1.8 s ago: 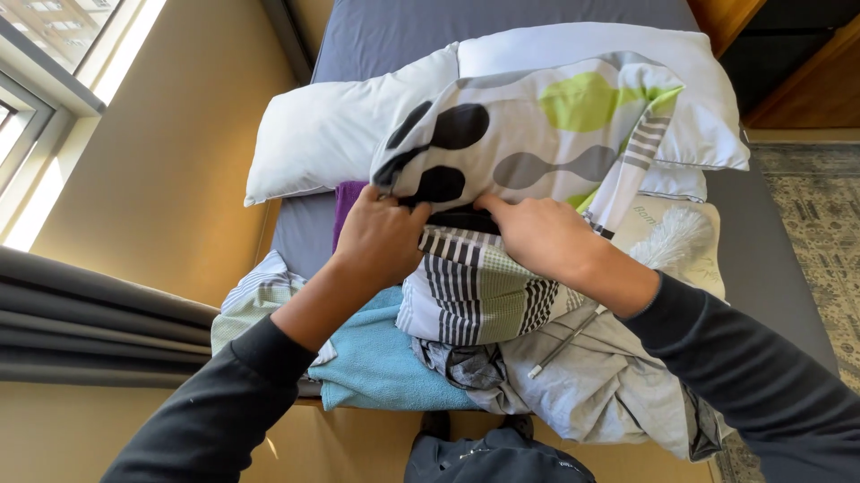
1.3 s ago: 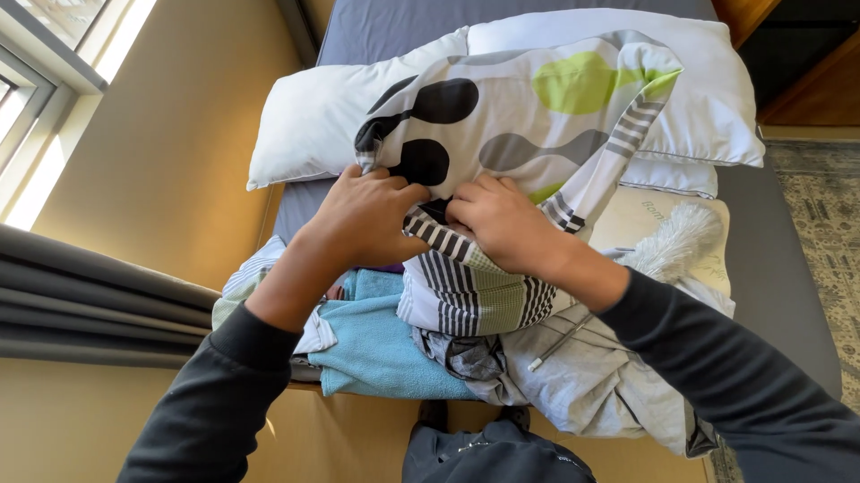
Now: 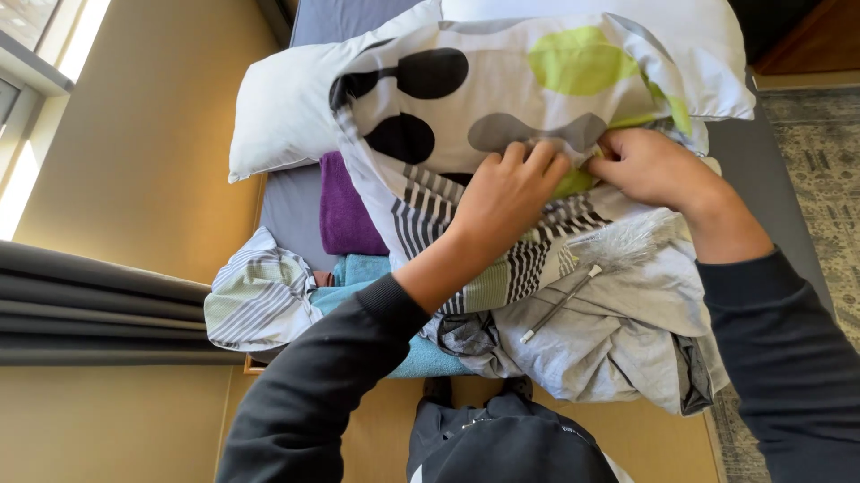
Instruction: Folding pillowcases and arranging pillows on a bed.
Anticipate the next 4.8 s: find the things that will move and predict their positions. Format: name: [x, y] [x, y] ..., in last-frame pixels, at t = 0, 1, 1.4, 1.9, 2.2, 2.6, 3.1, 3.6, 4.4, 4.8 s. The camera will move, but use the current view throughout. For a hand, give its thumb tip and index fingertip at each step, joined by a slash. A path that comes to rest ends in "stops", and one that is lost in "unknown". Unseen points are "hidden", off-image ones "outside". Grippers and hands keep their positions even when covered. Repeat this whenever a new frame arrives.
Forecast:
pillow in patterned pillowcase: [504, 148] [492, 159] [483, 166] [466, 128] [438, 159] [440, 189] [454, 192] [376, 80] [439, 126] [460, 158]
left hand: [541, 198]/[554, 161] [359, 151]/[335, 145] [282, 102]/[241, 92] outside/[253, 21] [254, 90]/[242, 89] [458, 338]/[403, 326] [407, 312]/[403, 306] outside [60, 46]/[97, 28] [72, 102]/[100, 92]
right hand: [584, 168]/[598, 170] [616, 148]/[625, 136] [794, 42]/[798, 34] outside [537, 112]/[565, 76] [577, 273]/[605, 273] [608, 206]/[587, 202] outside outside outside

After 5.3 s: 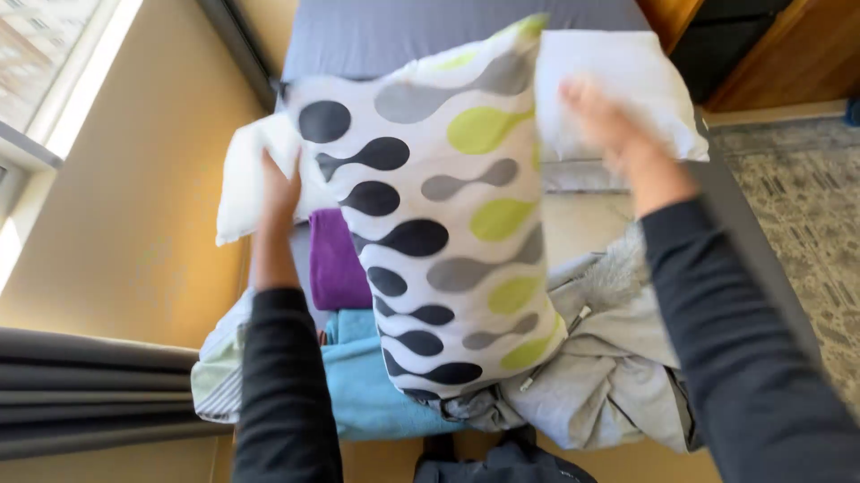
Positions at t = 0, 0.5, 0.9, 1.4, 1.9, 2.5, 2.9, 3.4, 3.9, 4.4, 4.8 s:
pillow in patterned pillowcase: [443, 215] [437, 208] [432, 237] [435, 239] [436, 251] [443, 251] [462, 259] [454, 245] [448, 248] [443, 217] [431, 209]
left hand: [302, 163]/[267, 146] [402, 331]/[405, 335] [391, 396]/[394, 402] [388, 416]/[401, 409] [397, 378]/[396, 382] [452, 290]/[439, 264] [376, 430]/[361, 421] [419, 165]/[406, 148] [372, 176]/[354, 163] [422, 125]/[414, 115] [341, 161]/[329, 155]
right hand: [563, 87]/[559, 82] [534, 284]/[544, 287] [556, 352]/[552, 351] [572, 367]/[571, 369] [542, 332]/[549, 336] [456, 297]/[450, 272] [573, 357]/[586, 336] [429, 165]/[429, 144] [480, 151]/[490, 135] [434, 129]/[433, 117] [469, 116]/[483, 98]

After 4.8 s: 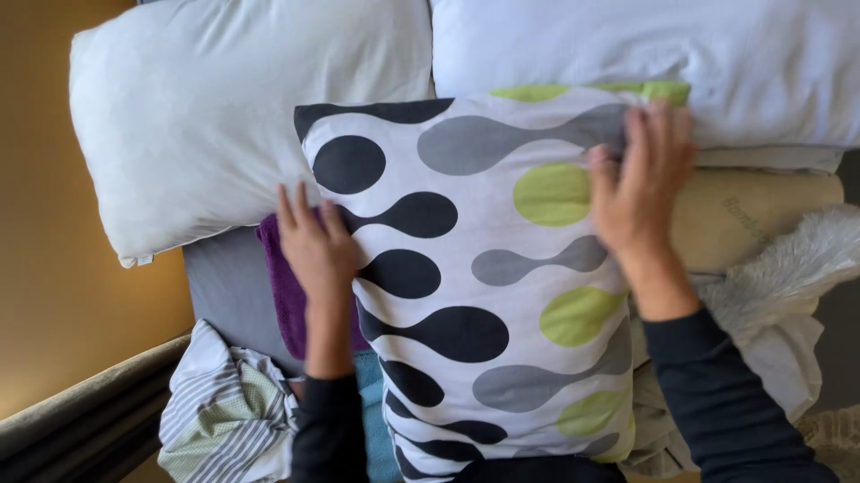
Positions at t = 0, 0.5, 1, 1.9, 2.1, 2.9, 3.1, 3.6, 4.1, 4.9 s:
pillow in patterned pillowcase: [484, 275] [485, 310] [498, 321] [522, 321] [514, 315] [508, 333] [514, 340] [660, 471] outside outside
light grey crumpled sheet: [766, 362] [766, 362] [766, 362] [766, 362] [766, 362] [766, 362] [766, 362] [766, 362] [766, 362] [635, 395]
left hand: [329, 203]/[304, 183] [457, 288]/[428, 251] [394, 410]/[358, 389] outside/[518, 464] outside/[410, 463] [417, 446]/[392, 414] [422, 428]/[416, 397] outside/[537, 478] outside [675, 396]/[668, 373]
right hand: [596, 153]/[631, 111] [625, 294]/[652, 268] [655, 403]/[678, 382] [573, 474]/[582, 441] [647, 434]/[664, 404] [636, 415]/[641, 377] [638, 397]/[606, 368] outside outside outside

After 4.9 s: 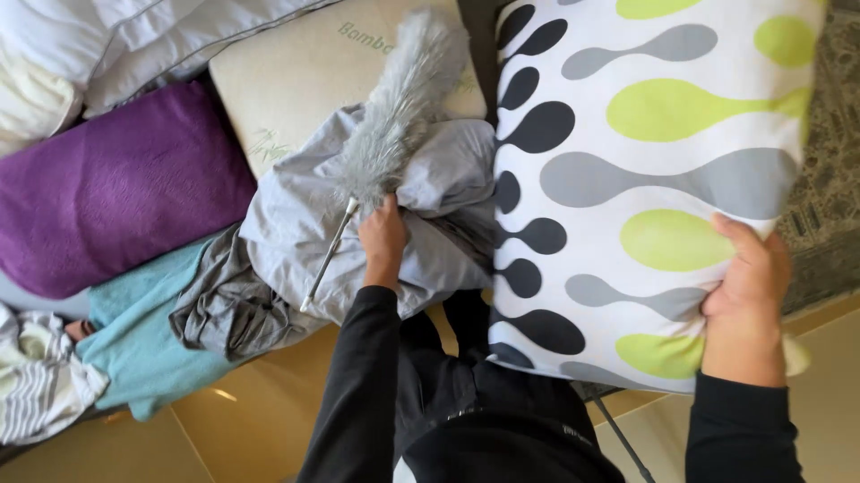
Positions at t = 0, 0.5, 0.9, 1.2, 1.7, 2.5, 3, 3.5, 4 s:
pillow in patterned pillowcase: [645, 174] [564, 100] [504, 80] [512, 94] [540, 94] [550, 62] [603, 55] stops
light grey crumpled sheet: [370, 228] [281, 232] [321, 247] stops
grey feather duster: [396, 114] [204, 157] [213, 199] stops
left hand: [397, 214]/[385, 193] [156, 266]/[149, 236] [400, 275]/[367, 254] [452, 245]/[446, 240] [519, 266]/[488, 273] [410, 339]/[382, 301] [285, 392]/[240, 372] [258, 395]/[226, 366] [177, 326]/[158, 303]
right hand: [720, 221]/[737, 197] [653, 128]/[635, 116] [562, 156]/[568, 148] [597, 194]/[580, 197] [627, 194]/[652, 181] [520, 247]/[555, 206] [407, 313]/[424, 281] [311, 317]/[320, 307] outside/[252, 2]

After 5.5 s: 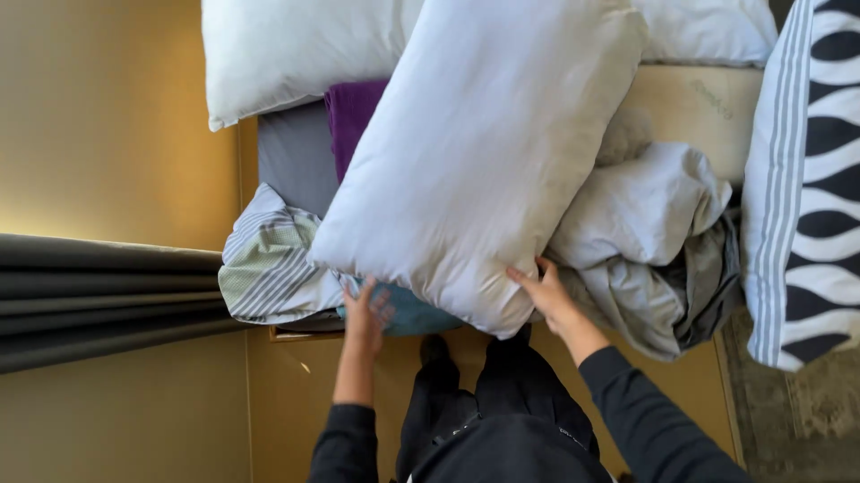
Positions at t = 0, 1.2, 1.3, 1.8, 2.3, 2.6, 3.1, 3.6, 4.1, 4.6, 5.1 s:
white pillow with piped edge: [484, 148] [496, 192] [493, 195] [471, 210] [456, 220] [468, 225] [389, 191] [422, 211] [401, 247] [410, 244] [430, 219]
left hand: [370, 277]/[352, 274] [417, 275]/[404, 279] [411, 281]/[412, 286] [383, 300]/[395, 311] [348, 310]/[367, 321] [366, 318]/[370, 319] [374, 308]/[380, 306] [389, 315]/[403, 314] [327, 317]/[350, 308] [375, 280]/[374, 265] [353, 277]/[369, 266]
right hand: [509, 270]/[539, 258] [587, 223]/[598, 233] [582, 229]/[601, 238] [527, 283]/[548, 269] [522, 305]/[537, 289] [544, 319]/[536, 318] [358, 413]/[363, 392] [293, 437]/[299, 446] [447, 320]/[449, 315] [434, 263]/[425, 254] [506, 234]/[501, 235]

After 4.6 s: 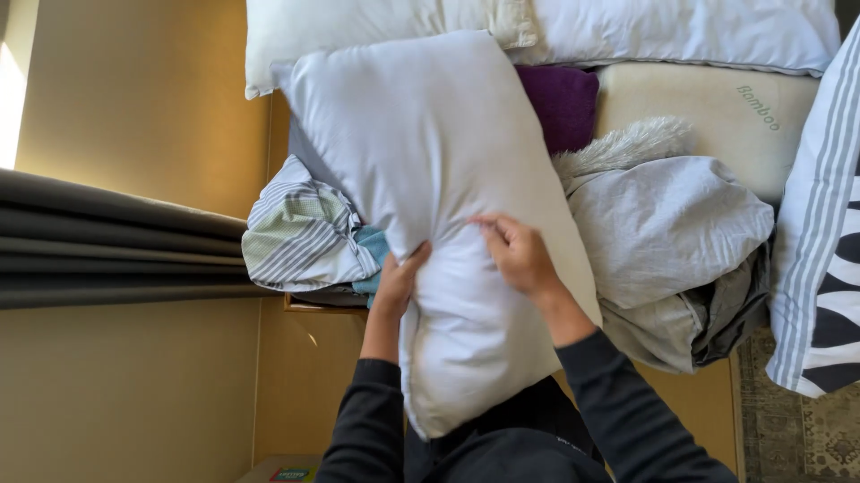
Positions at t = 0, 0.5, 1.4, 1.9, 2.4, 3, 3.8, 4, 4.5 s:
white pillow with piped edge: [443, 221] [466, 196] [529, 101] [520, 94] [510, 98] [521, 70] [511, 153] [503, 184] [489, 229]
white pillow with piped edge: [679, 30] [679, 30] [679, 30] outside outside outside outside stops
striped green and white pillowcase: [302, 235] [302, 235] [302, 235] [302, 235] [302, 235] [302, 235] [302, 235] [302, 235] [316, 211]
left hand: [421, 244]/[417, 231] [398, 240]/[411, 233] [527, 141]/[494, 107] [510, 170]/[475, 152] [506, 184]/[476, 161] [519, 173]/[490, 145] [500, 183]/[479, 145] [368, 232]/[333, 212] [361, 253]/[341, 240]
right hand: [484, 231]/[474, 222] [561, 209]/[551, 212] [645, 119]/[634, 132] outside unknown

